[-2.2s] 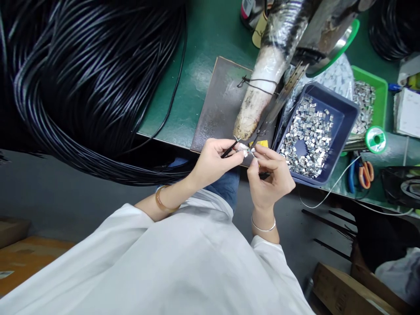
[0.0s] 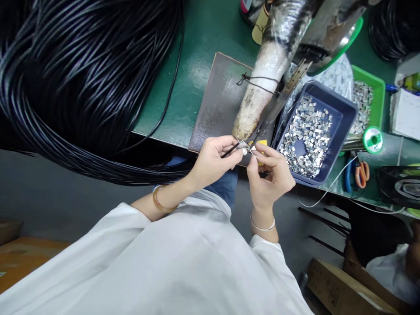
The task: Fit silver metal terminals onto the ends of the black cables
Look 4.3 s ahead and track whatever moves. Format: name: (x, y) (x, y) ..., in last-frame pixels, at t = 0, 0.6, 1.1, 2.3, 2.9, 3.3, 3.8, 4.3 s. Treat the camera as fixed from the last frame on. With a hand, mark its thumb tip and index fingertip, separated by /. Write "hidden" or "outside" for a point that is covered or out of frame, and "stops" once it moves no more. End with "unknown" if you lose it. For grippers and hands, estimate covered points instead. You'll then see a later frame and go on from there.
few black cable ends: (230, 151) (228, 152) (227, 151) (229, 154) (230, 154) (230, 155) (229, 155) (230, 162)
silver metal terminal: (250, 150) (248, 151) (249, 149) (249, 152) (250, 152) (250, 151) (250, 152) (250, 164)
left hand: (247, 154)/(240, 160) (246, 156)/(242, 157) (246, 154)/(243, 158) (245, 157)/(244, 157) (247, 156)/(246, 157) (247, 155)/(246, 156) (248, 156)/(246, 157) (245, 166)/(241, 171)
right hand: (252, 158)/(254, 157) (249, 161)/(253, 160) (250, 159)/(251, 159) (250, 162)/(253, 162) (251, 161)/(254, 160) (251, 160)/(253, 160) (252, 162)/(253, 161) (248, 167)/(250, 162)

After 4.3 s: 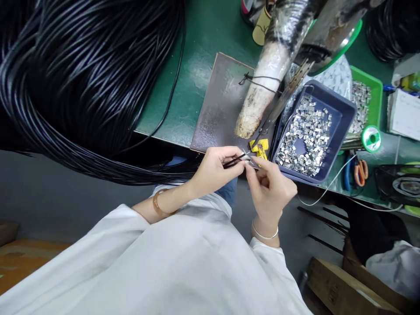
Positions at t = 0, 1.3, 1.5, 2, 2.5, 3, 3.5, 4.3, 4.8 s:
few black cable ends: (232, 161) (232, 149) (231, 150) (230, 149) (228, 176) (229, 148) (227, 153) (233, 163) (242, 167)
silver metal terminal: (252, 163) (254, 150) (253, 151) (253, 151) (247, 177) hidden hidden hidden hidden
silver metal terminal: hidden hidden hidden hidden hidden hidden (300, 157) (252, 160) (254, 161)
thin silver solder wire: (324, 193) (325, 193) (325, 192) (326, 193) (342, 175) (343, 174) (343, 172) (325, 206) (326, 206)
left hand: (247, 165)/(243, 170) (250, 150)/(247, 156) (249, 151)/(244, 159) (248, 151)/(242, 159) (243, 177)/(239, 187) (250, 167)/(243, 165) (245, 163)/(241, 162) (251, 167)/(248, 170) (249, 167)/(248, 172)
right hand: (249, 166)/(252, 161) (253, 156)/(256, 159) (251, 159)/(254, 163) (251, 160)/(255, 165) (351, 192)/(379, 189) (298, 148)/(298, 151) (310, 146)/(310, 148) (256, 165)/(255, 163) (256, 167)/(254, 165)

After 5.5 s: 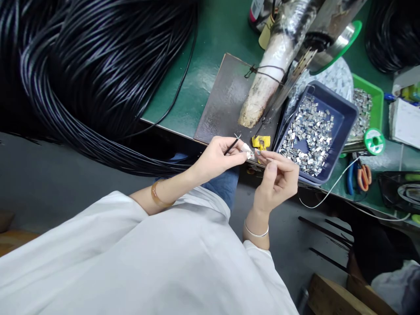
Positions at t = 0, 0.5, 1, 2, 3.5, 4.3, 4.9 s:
few black cable ends: (232, 145) (232, 137) (232, 133) (231, 133) (231, 146) (231, 142) (231, 139)
silver metal terminal: (257, 153) (255, 146) (255, 140) (254, 141) (258, 148) (255, 143) (255, 143)
thin silver solder wire: (327, 195) (326, 193) (326, 191) (326, 189) (327, 184) (322, 184) (324, 180)
left hand: (255, 159)/(249, 158) (252, 147)/(244, 153) (248, 141)/(248, 147) (249, 144)/(242, 149) (247, 152)/(245, 158) (249, 143)/(248, 149) (252, 144)/(250, 146)
right hand: (271, 164)/(266, 163) (255, 157)/(256, 159) (255, 151)/(255, 153) (254, 153)/(255, 153) (262, 153)/(262, 150) (254, 151)/(255, 150) (252, 149)/(253, 147)

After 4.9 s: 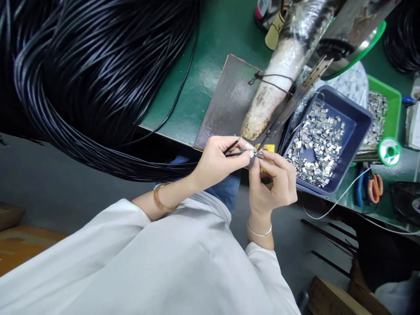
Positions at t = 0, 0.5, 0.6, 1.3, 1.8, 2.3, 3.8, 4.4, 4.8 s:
few black cable ends: (232, 150) (231, 180) (222, 167) (231, 161) (235, 169) (235, 160) (237, 153) stops
silver metal terminal: (259, 155) (252, 192) (246, 179) hidden hidden hidden hidden hidden hidden
silver metal terminal: hidden hidden hidden (309, 169) (259, 164) (272, 162) (257, 152) stops
thin silver solder wire: (335, 204) (355, 184) (366, 175) (349, 199) (336, 217) (336, 212) (333, 203) stops
left hand: (255, 156)/(252, 157) (246, 178)/(240, 190) (239, 162)/(234, 179) (252, 167)/(252, 161) (262, 178)/(256, 175) (257, 163)/(252, 167) (252, 155)/(255, 158) (255, 158)/(255, 158) (255, 158)/(254, 156)
right hand: (254, 160)/(256, 160) (324, 192)/(333, 183) (341, 181)/(348, 177) (318, 157)/(326, 166) (259, 168)/(259, 168) (275, 174)/(275, 170) (256, 163)/(259, 166) (256, 163)/(257, 164) (256, 160)/(258, 162)

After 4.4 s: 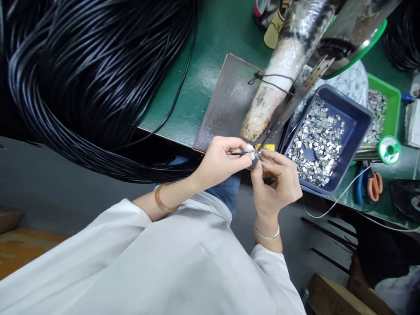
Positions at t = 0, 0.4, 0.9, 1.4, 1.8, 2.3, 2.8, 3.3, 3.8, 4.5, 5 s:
few black cable ends: (239, 153) (238, 152) (238, 153) (239, 162) (237, 163) (234, 161) (237, 156) (239, 155) (239, 157) hidden hidden
silver metal terminal: (258, 154) (258, 152) (258, 153) (258, 160) (256, 160) (252, 162) (257, 154) (259, 152) (258, 155) hidden hidden
thin silver solder wire: (335, 204) (334, 202) (336, 199) (333, 201) (324, 202) (325, 198) (329, 198) (330, 193) (332, 196) (356, 214) (356, 214)
left hand: (255, 158)/(255, 158) (255, 158)/(254, 156) (253, 157)/(252, 160) (249, 162)/(255, 162) (248, 163)/(252, 164) (248, 161)/(245, 167) (250, 155)/(251, 160) (252, 153)/(257, 156) (250, 158)/(253, 159) (127, 122)/(132, 109) (18, 44)/(32, 52)
right hand: (256, 163)/(257, 164) (257, 160)/(259, 162) (256, 163)/(259, 165) (264, 159)/(268, 163) (259, 162)/(262, 166) (253, 168)/(253, 169) (255, 160)/(259, 160) (256, 160)/(259, 159) (256, 162)/(258, 162) (302, 209)/(310, 190) (204, 188)/(197, 186)

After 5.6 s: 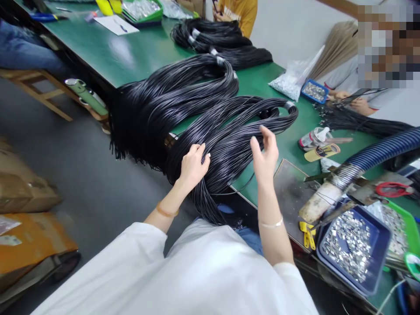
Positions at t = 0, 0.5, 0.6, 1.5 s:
bundle of black cables: (220, 140) (218, 144) (218, 144) (237, 149)
left hand: (207, 154)/(206, 144) (217, 168)/(219, 157) (211, 163)/(213, 155) (238, 112)/(238, 102)
right hand: (255, 139)/(261, 127) (217, 128)/(221, 134) (216, 129)/(222, 136) (251, 157)/(256, 146)

